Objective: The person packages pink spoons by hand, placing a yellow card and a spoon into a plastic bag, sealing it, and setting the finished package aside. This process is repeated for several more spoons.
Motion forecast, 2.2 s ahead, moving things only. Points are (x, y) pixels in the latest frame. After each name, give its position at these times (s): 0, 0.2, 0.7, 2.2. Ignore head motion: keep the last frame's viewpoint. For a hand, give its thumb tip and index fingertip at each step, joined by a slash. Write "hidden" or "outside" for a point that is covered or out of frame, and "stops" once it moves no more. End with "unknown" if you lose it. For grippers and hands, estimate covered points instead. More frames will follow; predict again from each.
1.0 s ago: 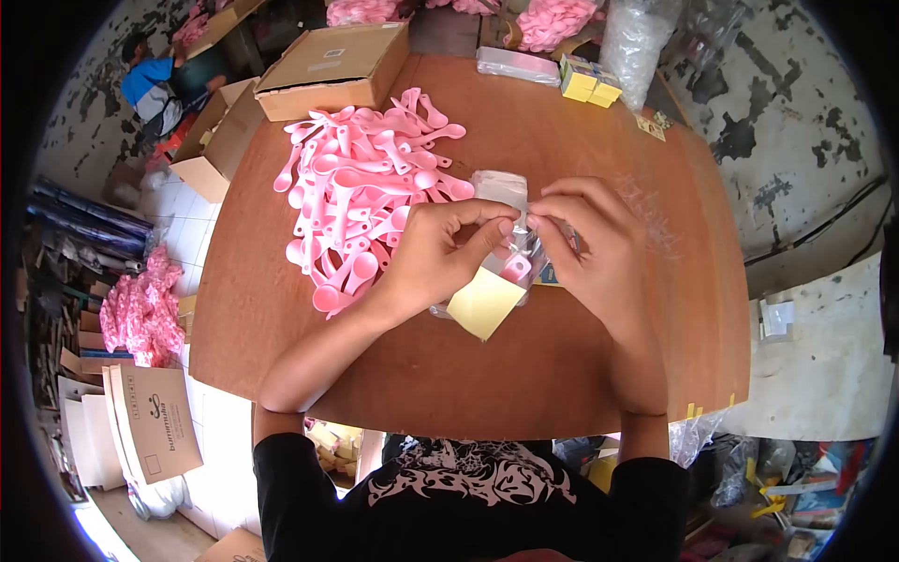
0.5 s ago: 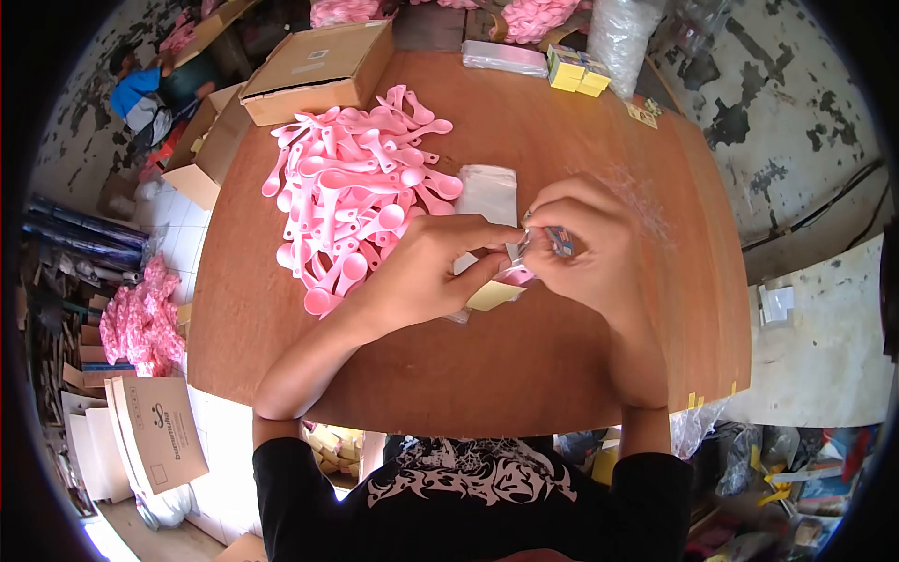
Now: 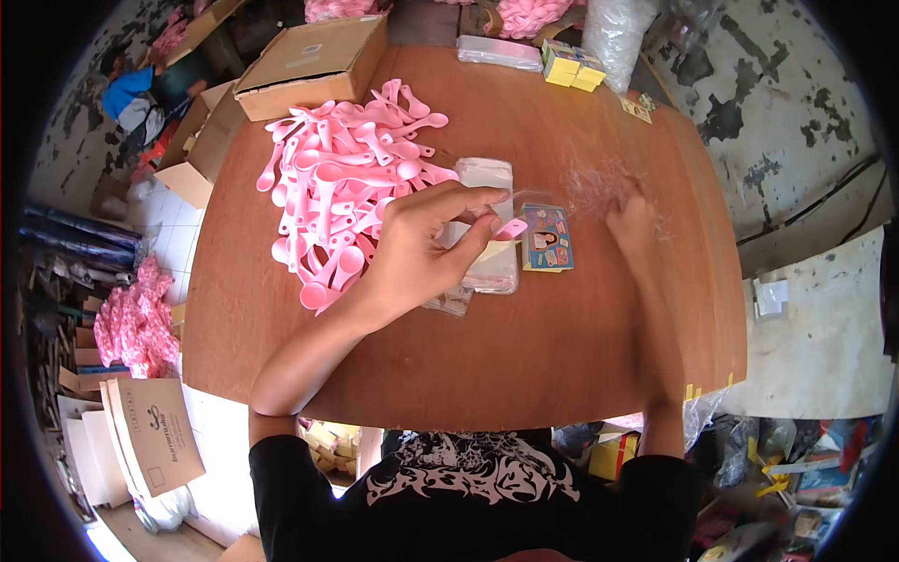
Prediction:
left hand: (486, 217)/(500, 190) (487, 211)/(497, 185) (507, 236)/(505, 191) (466, 211)/(484, 203)
right hand: (619, 196)/(623, 178) (558, 220)/(560, 186) (529, 211)/(517, 204) (537, 227)/(531, 217)

